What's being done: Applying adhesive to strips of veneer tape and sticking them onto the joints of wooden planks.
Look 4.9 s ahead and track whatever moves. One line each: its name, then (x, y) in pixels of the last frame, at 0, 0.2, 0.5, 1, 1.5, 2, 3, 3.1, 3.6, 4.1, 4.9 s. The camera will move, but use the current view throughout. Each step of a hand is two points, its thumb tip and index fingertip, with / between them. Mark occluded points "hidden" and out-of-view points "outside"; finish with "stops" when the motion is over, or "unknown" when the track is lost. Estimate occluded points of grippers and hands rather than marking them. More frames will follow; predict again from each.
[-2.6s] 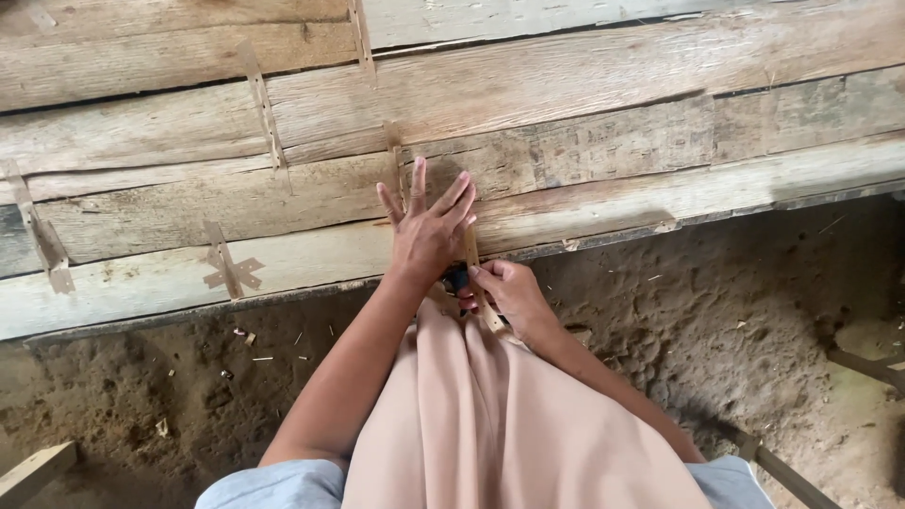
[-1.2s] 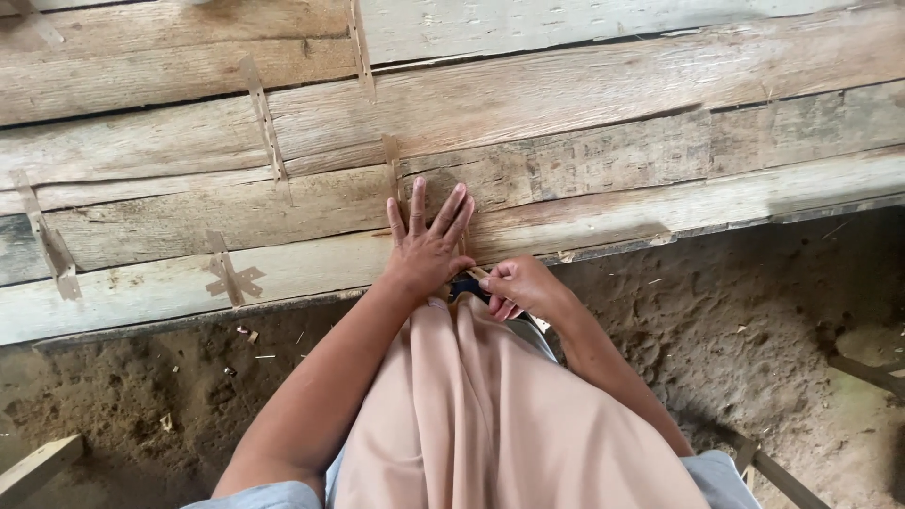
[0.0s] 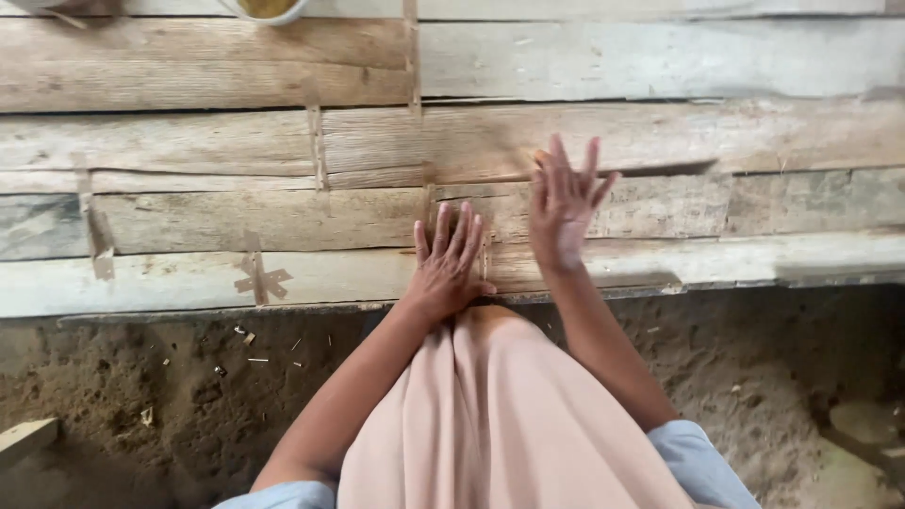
short strip of veneer tape: (539, 158) (561, 182) (493, 243) (285, 156) outside outside (203, 228) (161, 191) (83, 150) (95, 164) (69, 138)
left hand: (492, 291)/(477, 214) (506, 271)/(480, 200) (497, 276)/(483, 245) (208, 148)/(219, 152) outside/(159, 1) outside (64, 185)/outside (27, 165)/outside (5, 117)/outside (36, 138)/(30, 84) (55, 150)/(68, 110)
right hand: (534, 171)/(537, 150) (558, 188)/(546, 178) (502, 257)/(495, 248) (351, 160)/(360, 158) (218, 87)/outside (256, 97)/(231, 37) (177, 210)/(191, 213) (145, 182)/(164, 185) (62, 127)/(88, 135) (73, 131)/(90, 137) (65, 129)/(83, 136)

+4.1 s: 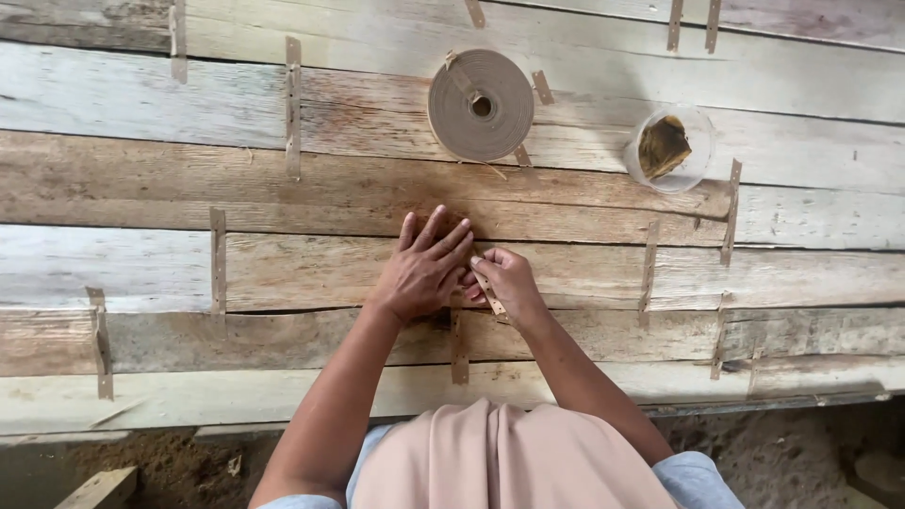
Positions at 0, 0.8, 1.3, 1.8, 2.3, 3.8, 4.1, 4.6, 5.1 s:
short strip of veneer tape: (488, 290) (475, 268) (532, 249) (505, 304) (481, 445) outside outside outside outside
left hand: (459, 271)/(475, 234) (460, 278)/(479, 247) (465, 287)/(480, 248) (502, 296)/(501, 287) (462, 383)/(465, 379) outside outside outside (175, 25)/outside
right hand: (476, 263)/(476, 264) (481, 265)/(481, 267) (525, 248)/(525, 231) (498, 298)/(504, 276) (490, 371)/(489, 367) (161, 47)/(171, 68) (165, 52)/(174, 72) (183, 39)/(186, 63) outside

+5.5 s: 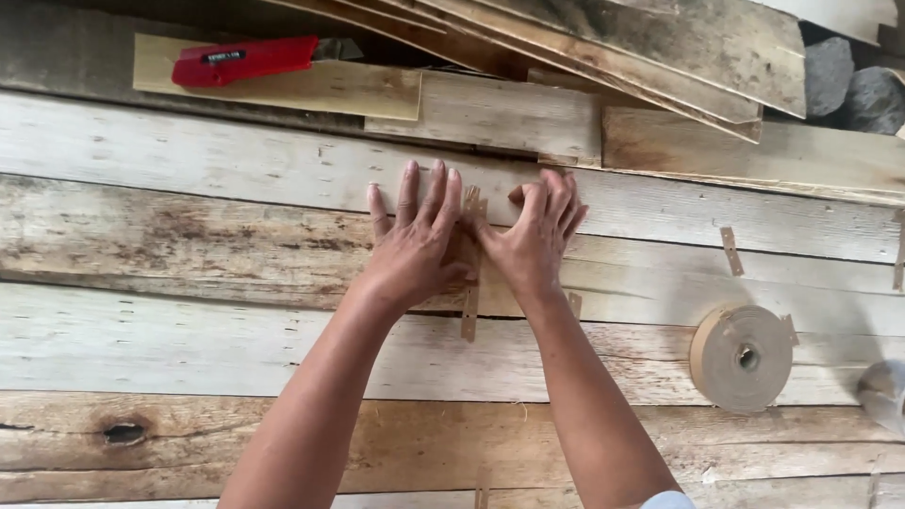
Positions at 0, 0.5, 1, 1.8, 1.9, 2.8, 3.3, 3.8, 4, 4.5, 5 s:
roll of brown veneer tape: (744, 358) (744, 358) (744, 358) (744, 358) (744, 358) (692, 492) outside outside outside outside outside
short strip of veneer tape: (471, 271) (476, 454) stops
left hand: (463, 274)/(453, 174) (462, 272)/(436, 171) (409, 250)/(388, 167) (386, 253)/(374, 165) (395, 267)/(388, 179) outside outside outside outside outside outside
right hand: (470, 207)/(516, 200) (488, 163)/(520, 171) (456, 160)/(492, 104) (482, 172)/(512, 132) (512, 306)/(536, 272) outside outside outside outside outside outside

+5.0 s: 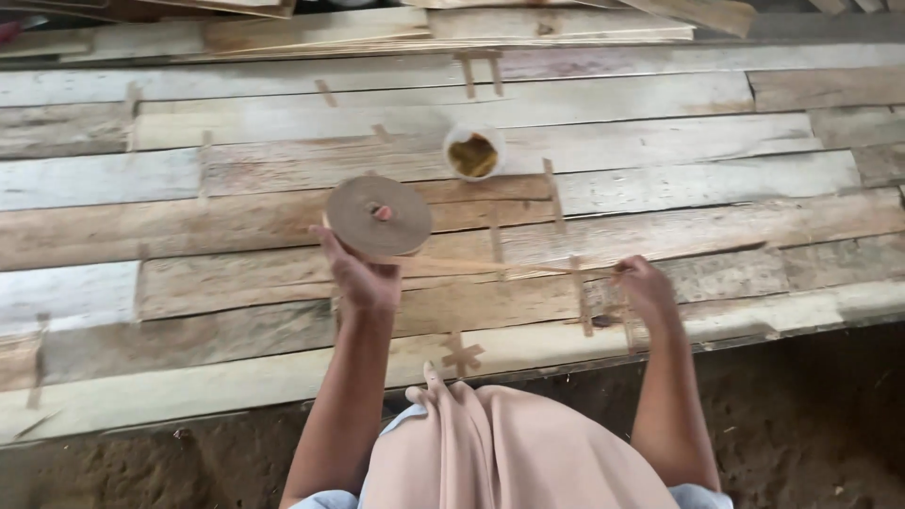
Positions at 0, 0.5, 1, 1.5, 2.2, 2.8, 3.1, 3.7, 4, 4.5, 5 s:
roll of brown veneer tape: (379, 215) (490, 177) (502, 167) (469, 164) (433, 170) (479, 164) (464, 150) (459, 159) (406, 146) (400, 121) (480, 147)
plastic cup with adhesive sponge: (474, 153) (474, 153) (474, 153) (474, 153) (474, 153) (474, 153) (474, 153) (474, 153) (474, 153) (455, 143) (596, 160)
long curling strip of veneer tape: (530, 267) (609, 250) (619, 242) (638, 270) (639, 256) (671, 245) (637, 252) (651, 215) (625, 202) (621, 229) (582, 262)
left hand: (310, 229)/(344, 199) (429, 189)/(436, 176) (438, 174)/(453, 158) (407, 177)/(423, 158) (373, 193)/(385, 171) (408, 176)/(430, 156) (401, 164)/(418, 149) (406, 168)/(426, 167) (373, 154)/(379, 155) (436, 172)/(410, 134) (499, 208)/(499, 166)
right hand: (618, 283)/(612, 268) (523, 241)/(520, 239) (555, 244)/(552, 249) (643, 211)/(649, 186) (691, 237)/(703, 226) (525, 240)/(522, 242) (619, 224)/(618, 193) (493, 231)/(494, 235) (509, 166)/(509, 178) (482, 151)/(498, 142) (615, 181)/(635, 181)

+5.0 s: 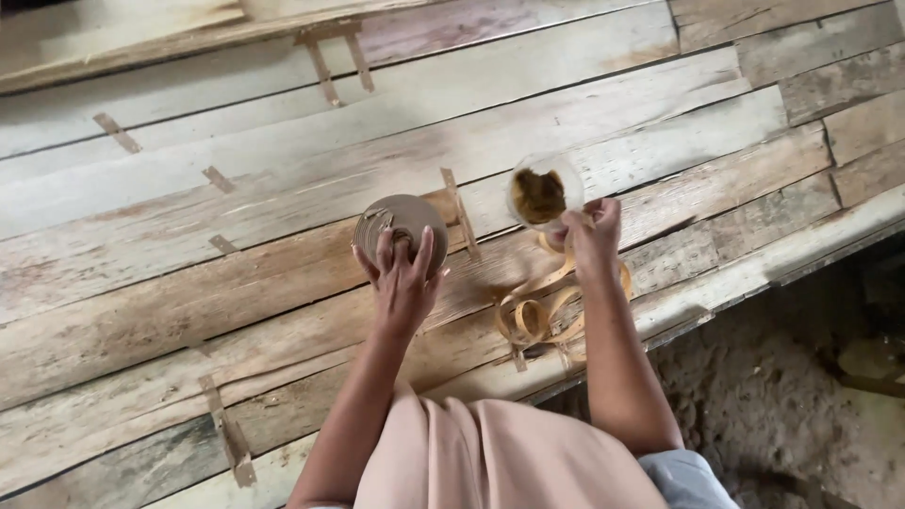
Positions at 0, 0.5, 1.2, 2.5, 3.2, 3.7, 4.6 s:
roll of brown veneer tape: (400, 236) (404, 265) stops
plastic cup with adhesive sponge: (543, 194) (491, 240) stops
long curling strip of veneer tape: (544, 311) (625, 298) (603, 294) (532, 317) (604, 257) (599, 275) (543, 269)
left hand: (440, 272)/(430, 230) (613, 265)/(591, 221) (542, 281)/(548, 290) (511, 275)/(518, 284) (611, 299)/(620, 292) (607, 313)/(619, 309) (461, 174)/(464, 137)
right hand: (568, 211)/(590, 205) (647, 178)/(644, 154) (682, 100)/(665, 99) (483, 262)/(462, 217) (616, 198)/(539, 186) (603, 105)/(593, 99) (483, 158)/(486, 168)

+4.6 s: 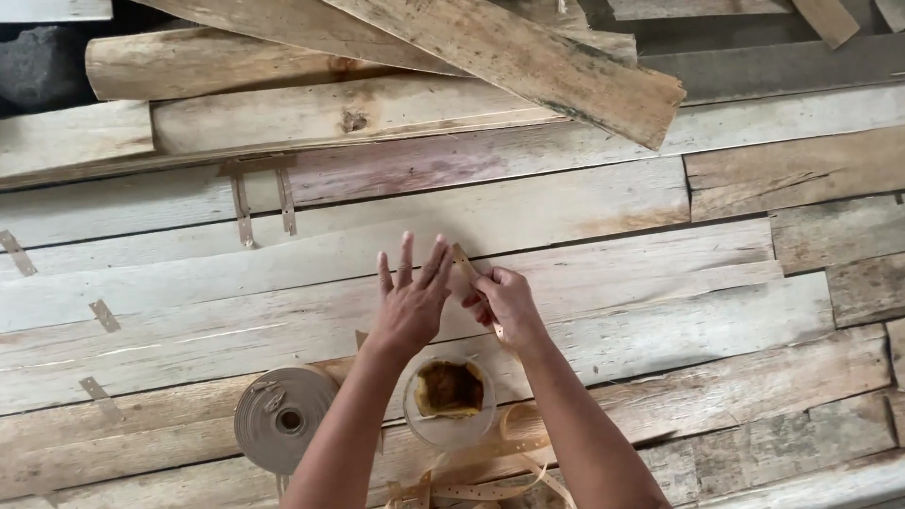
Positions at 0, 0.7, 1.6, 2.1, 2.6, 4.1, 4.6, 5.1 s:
long curling strip of veneer tape: (520, 431) (521, 423) (549, 393) (557, 340) (532, 327) (532, 334) (530, 384) (509, 478)
left hand: (443, 291)/(451, 250) (454, 301)/(474, 272) (470, 299)/(479, 277) (519, 198)/(513, 194) (496, 214)/(514, 174) (520, 220)/(519, 176) (569, 273)/(560, 196) (552, 494)/(563, 462)
right hand: (472, 275)/(474, 288) (474, 288)/(474, 302) (528, 247)/(522, 240) (530, 221)/(521, 230) (521, 194)/(518, 205) (562, 227)/(557, 225) (589, 266)/(581, 260) (506, 347)/(526, 323)

